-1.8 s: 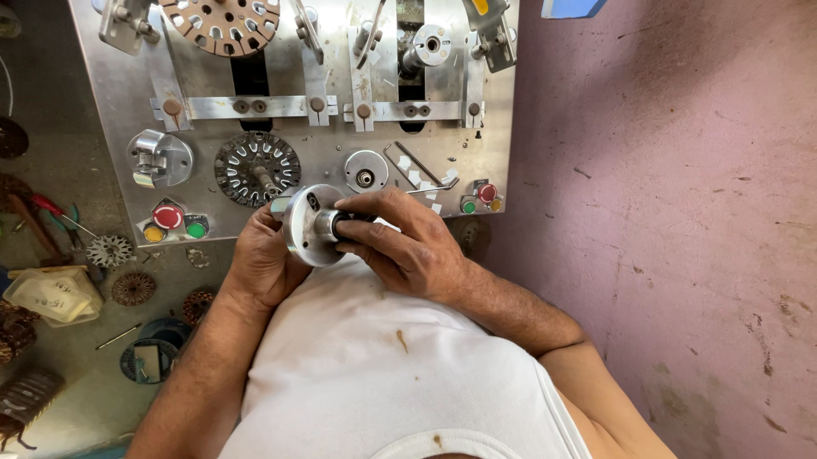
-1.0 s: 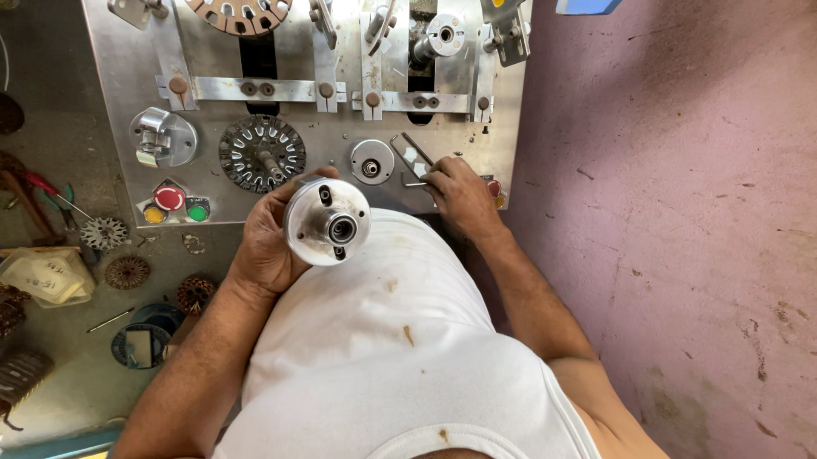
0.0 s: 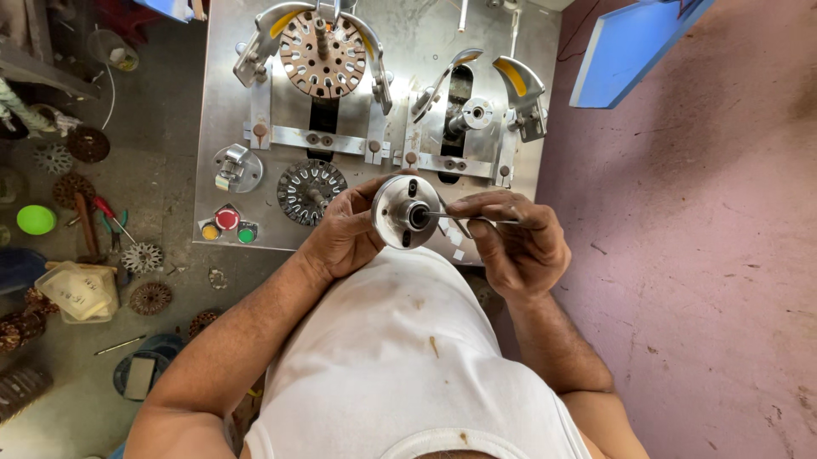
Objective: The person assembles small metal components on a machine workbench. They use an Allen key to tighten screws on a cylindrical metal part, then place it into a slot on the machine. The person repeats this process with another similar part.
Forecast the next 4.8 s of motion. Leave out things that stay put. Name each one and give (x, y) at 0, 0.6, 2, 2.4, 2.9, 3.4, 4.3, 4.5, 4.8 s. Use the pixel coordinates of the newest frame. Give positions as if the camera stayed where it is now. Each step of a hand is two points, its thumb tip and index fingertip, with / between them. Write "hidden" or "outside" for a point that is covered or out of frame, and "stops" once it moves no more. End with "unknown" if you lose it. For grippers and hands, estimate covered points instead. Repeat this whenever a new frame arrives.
round flanged metal fixture: (407, 212) (423, 178) (422, 147) (423, 148) (403, 168) (406, 176) stops
small Allen key: (475, 218) (485, 184) (487, 143) (487, 142) (437, 169) (441, 170) (440, 182) (444, 181) (450, 178)
left hand: (380, 212)/(409, 176) (396, 177)/(423, 149) (400, 144)/(424, 126) (401, 147)/(424, 125) (399, 127)/(425, 136) (406, 133)/(423, 147) (404, 137)/(417, 146) (411, 140)/(422, 148) (411, 139)/(424, 145)
right hand: (481, 230)/(498, 207) (460, 194)/(473, 179) (452, 146)/(465, 139) (450, 142)/(465, 132) (461, 169)/(441, 147) (466, 166)/(436, 151) (448, 180)/(427, 160) (457, 181)/(446, 168) (465, 174)/(453, 160)

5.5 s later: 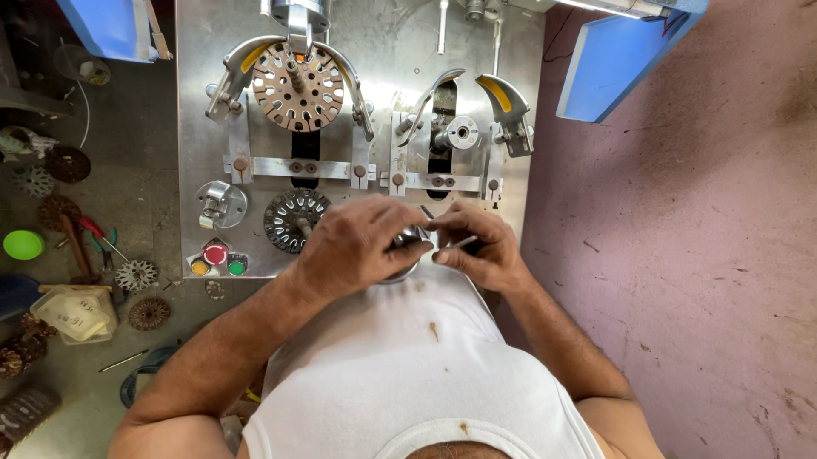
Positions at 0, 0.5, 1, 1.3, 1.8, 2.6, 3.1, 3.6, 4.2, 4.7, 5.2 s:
round flanged metal fixture: (402, 249) (397, 260) (408, 263) (409, 264) (409, 265) (390, 243) (386, 218) stops
small Allen key: (460, 244) (459, 260) (467, 274) (466, 275) (460, 277) (449, 235) (433, 238) hidden hidden (458, 239) (428, 238)
small curved metal insert: hidden (367, 252) (387, 263) (386, 264) (386, 265) (360, 230) (359, 191) (357, 193) (357, 192) (357, 190) (355, 198)
left hand: (425, 246)/(418, 219) (404, 284)/(408, 243) (426, 281)/(420, 250) (424, 282)/(419, 251) (421, 285)/(415, 252) (400, 250)/(395, 215) (383, 193)/(396, 192) (387, 195)/(391, 190) (385, 195)/(393, 195) (386, 192)/(390, 189) (393, 200)/(391, 189)
right hand: (441, 258)/(434, 231) (424, 284)/(425, 248) (429, 264)/(432, 244) (429, 264)/(431, 245) (426, 267)/(429, 246) (430, 260)/(430, 218) (426, 240)/(424, 228) (434, 250)/(419, 242) (432, 241)/(419, 236) (433, 242)/(418, 230) (427, 241)/(427, 227)

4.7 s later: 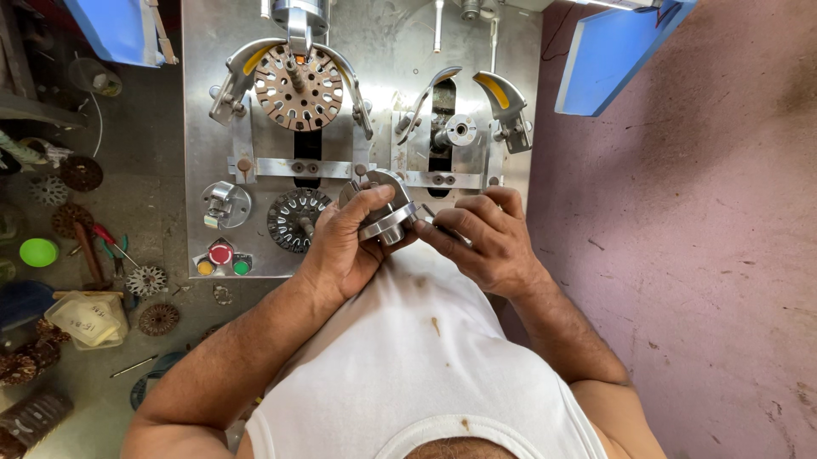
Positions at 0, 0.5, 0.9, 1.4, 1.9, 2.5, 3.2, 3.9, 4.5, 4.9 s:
round flanged metal fixture: (384, 212) (387, 215) (397, 215) (412, 194) (428, 234) (425, 258) (421, 265) (419, 261) (412, 264) (408, 263)
small Allen key: (454, 235) (426, 235) (446, 240) (470, 247) (496, 255) (500, 270) (497, 281) (494, 280) (468, 285) (478, 283)
small curved metal insert: (355, 189) (353, 197) (372, 197) (396, 166) (425, 212) (402, 263) (401, 269) (396, 264) (433, 262) (434, 259)
left hand: (383, 189)/(388, 187) (391, 197)/(389, 188) (398, 204)/(397, 183) (364, 191)/(397, 152) (437, 284)/(421, 186) (436, 281)/(430, 239) (433, 280)/(428, 248) (431, 279)/(425, 246) (435, 319)/(416, 195) (434, 321)/(414, 194)
right hand: (431, 238)/(415, 226) (426, 238)/(424, 224) (434, 217)/(432, 212) (409, 262)/(433, 203) (467, 258)/(437, 215) (443, 271)/(441, 238) (435, 271)/(436, 244) (433, 272)/(435, 240) (417, 287)/(418, 241) (418, 285)/(418, 242)

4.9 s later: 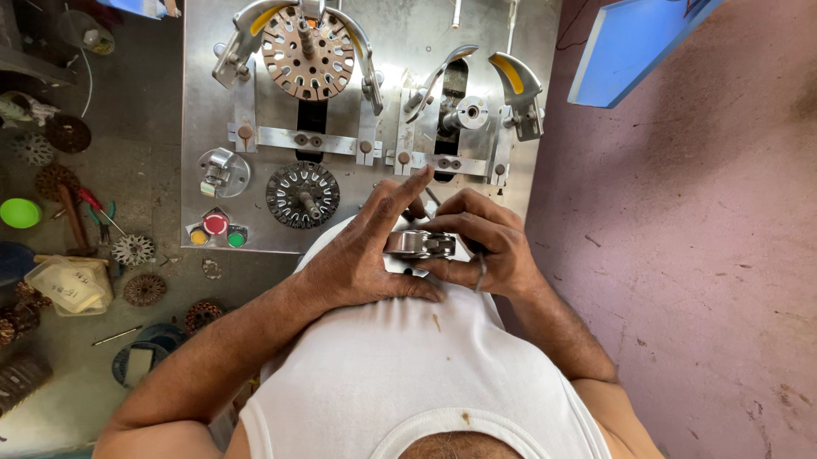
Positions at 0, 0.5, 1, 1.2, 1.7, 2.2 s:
round flanged metal fixture: (411, 246) (412, 248) (410, 271) (411, 272) (419, 263) (464, 251)
small curved metal insert: (438, 244) (438, 246) (439, 268) (437, 263) (482, 223) (484, 219)
left hand: (433, 306)/(424, 174) (437, 304)/(424, 182) (444, 316)/(412, 207) (446, 320)/(417, 215) (412, 256)/(418, 243) (445, 220)/(465, 226)
right hand: (418, 269)/(421, 225) (419, 272)/(421, 227) (424, 294)/(423, 254) (423, 294)/(424, 258) (492, 230)/(491, 218) (476, 236)/(478, 223)

